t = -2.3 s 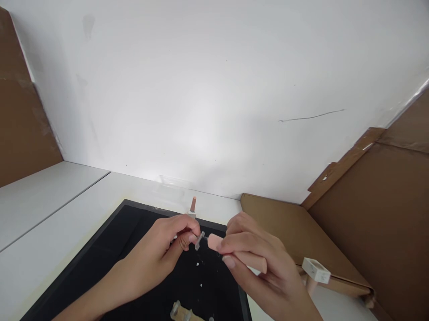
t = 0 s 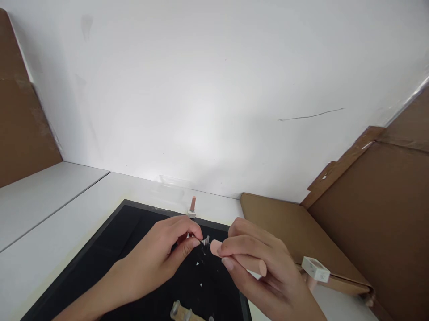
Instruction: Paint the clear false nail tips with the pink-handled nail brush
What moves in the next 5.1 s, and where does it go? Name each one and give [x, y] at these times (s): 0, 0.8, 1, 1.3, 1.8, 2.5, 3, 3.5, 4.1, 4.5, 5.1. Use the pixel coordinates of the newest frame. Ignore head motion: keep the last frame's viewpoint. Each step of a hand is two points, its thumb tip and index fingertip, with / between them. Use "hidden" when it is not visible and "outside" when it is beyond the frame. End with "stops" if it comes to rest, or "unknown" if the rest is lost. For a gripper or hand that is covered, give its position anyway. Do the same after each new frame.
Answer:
pink-handled nail brush: [235, 256] [234, 254] [237, 244] [250, 261] [236, 249] [231, 249] [238, 252] [228, 251] [242, 252] [226, 256] [229, 262]
clear false nail tip on a small stand: [206, 243] [206, 244] [204, 251] [200, 239] [197, 240] [198, 237] [197, 229] [199, 227] [193, 224] [194, 230] [191, 227]
left hand: [195, 237]/[199, 245] [196, 239]/[199, 246] [195, 239]/[199, 249] [194, 231]/[197, 245] [198, 232]/[200, 244] [201, 229]/[201, 241] [199, 227]/[198, 239] [199, 227]/[198, 238] [194, 222]/[194, 234] [195, 225]/[194, 237] [191, 218]/[191, 230]
right hand: [228, 249]/[216, 258] [227, 249]/[216, 257] [231, 240]/[219, 242] [236, 254]/[230, 258] [228, 244]/[220, 247] [223, 246]/[214, 249] [230, 244]/[217, 247] [221, 246]/[207, 251] [232, 247]/[221, 248] [219, 253]/[207, 257] [222, 258]/[213, 267]

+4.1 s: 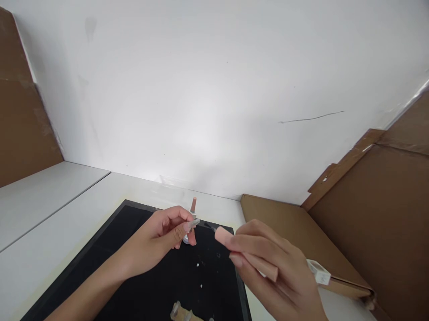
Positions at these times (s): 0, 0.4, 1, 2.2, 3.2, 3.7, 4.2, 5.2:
pink-handled nail brush: [243, 251] [227, 255] [230, 261] [231, 239] [232, 269] [241, 246] [237, 246] [232, 254]
clear false nail tip on a small stand: [194, 224] [195, 229] [192, 227] [195, 235] [198, 235] [198, 237] [198, 238] [201, 234]
right hand: [233, 246]/[222, 247] [220, 252]/[208, 256] [223, 258]/[214, 265] [225, 235]/[214, 233] [224, 261]/[214, 270] [236, 246]/[222, 242] [232, 241]/[216, 239] [226, 254]/[215, 258]

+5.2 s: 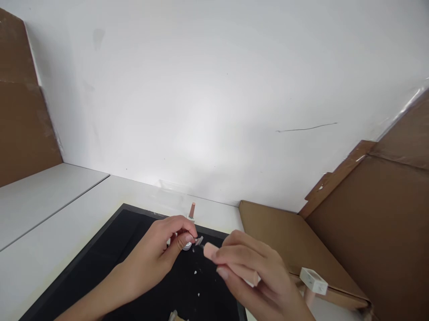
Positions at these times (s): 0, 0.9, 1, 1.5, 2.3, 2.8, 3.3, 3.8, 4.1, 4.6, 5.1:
pink-handled nail brush: [228, 262] [233, 254] [239, 253] [236, 254] [227, 265] [228, 267] [228, 267] [235, 269] [231, 267] [234, 277] [226, 273]
left hand: [190, 231]/[194, 242] [201, 232]/[197, 245] [202, 232]/[197, 245] [204, 235]/[199, 248] [205, 237]/[200, 245] [204, 237]/[200, 247] [204, 239]/[200, 249] stops
right hand: [223, 261]/[212, 266] [226, 250]/[214, 249] [232, 250]/[220, 252] [229, 248]/[217, 251] [224, 259]/[209, 265] [223, 262]/[211, 268] [222, 262]/[211, 269] [227, 257]/[217, 267] [222, 258]/[214, 268] [227, 262]/[218, 276] [222, 265]/[210, 270]

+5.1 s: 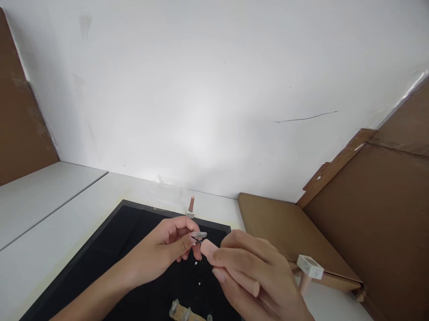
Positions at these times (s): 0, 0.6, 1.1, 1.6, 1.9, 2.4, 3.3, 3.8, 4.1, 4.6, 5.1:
pink-handled nail brush: [227, 266] [240, 263] [231, 269] [239, 263] [234, 262] [244, 259] [242, 270] [239, 266] [241, 241] [240, 245] [233, 258]
left hand: [204, 232]/[200, 244] [203, 233]/[199, 246] [204, 233]/[199, 244] [203, 232]/[200, 245] [204, 233]/[199, 245] [203, 234]/[198, 247] [201, 238]/[199, 247] [200, 238]/[197, 247] [194, 233]/[196, 244] [193, 230]/[195, 244] [192, 228]/[195, 242]
right hand: [222, 258]/[210, 264] [233, 251]/[221, 261] [228, 257]/[217, 269] [232, 251]/[219, 262] [229, 252]/[216, 259] [236, 246]/[225, 259] [229, 258]/[220, 265] [231, 257]/[221, 263] [235, 237]/[223, 240] [232, 239]/[220, 244] [227, 249]/[214, 257]

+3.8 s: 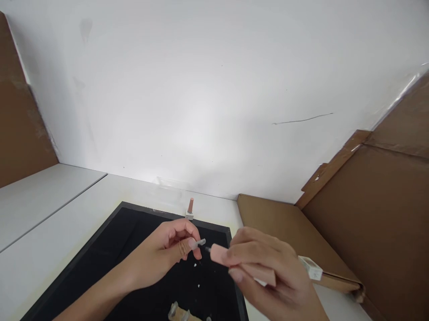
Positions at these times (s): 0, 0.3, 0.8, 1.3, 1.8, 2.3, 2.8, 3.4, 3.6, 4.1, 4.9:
pink-handled nail brush: [239, 264] [241, 239] [240, 244] [233, 256] [230, 249] [239, 239] [239, 257] [230, 261] [241, 246] [237, 263] [240, 246]
clear false nail tip on a small stand: [200, 243] [198, 240] [199, 240] [199, 239] [196, 242] [198, 242] [198, 241] [197, 239] [196, 241] [197, 239] [193, 235]
left hand: [201, 238]/[198, 247] [194, 233]/[196, 244] [193, 230]/[195, 244] [192, 229]/[196, 242] [191, 229]/[193, 243] [191, 231]/[194, 245] [191, 228]/[194, 242] [190, 229]/[193, 242] [190, 230]/[192, 243] [190, 228]/[194, 241] [195, 229]/[194, 242]
right hand: [231, 256]/[222, 261] [235, 236]/[223, 239] [232, 238]/[220, 242] [227, 248]/[215, 256] [226, 242]/[214, 249] [232, 237]/[219, 239] [232, 250]/[220, 257] [227, 250]/[216, 257] [233, 241]/[222, 244] [230, 252]/[217, 261] [232, 240]/[220, 241]

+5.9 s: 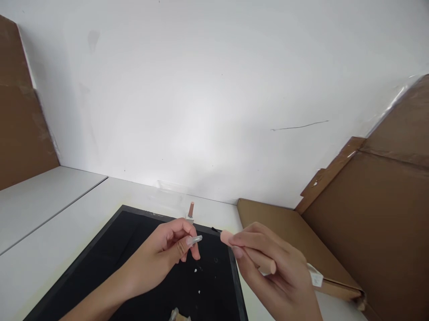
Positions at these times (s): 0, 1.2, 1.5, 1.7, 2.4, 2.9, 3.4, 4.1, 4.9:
pink-handled nail brush: [245, 250] [263, 244] [268, 249] [269, 251] [272, 252] [267, 249] [265, 246] [263, 243] [263, 242]
clear false nail tip on a small stand: [195, 240] [199, 274] outside outside outside outside outside outside outside
left hand: [199, 235]/[196, 248] [205, 276]/[199, 278] outside outside outside outside outside outside outside
right hand: [237, 246]/[225, 246] [254, 237]/[249, 243] [258, 245]/[255, 252] [259, 245]/[257, 254] [259, 246]/[257, 253] [255, 242]/[255, 250] [254, 239]/[253, 250] [251, 237]/[252, 248] [253, 237]/[253, 247]

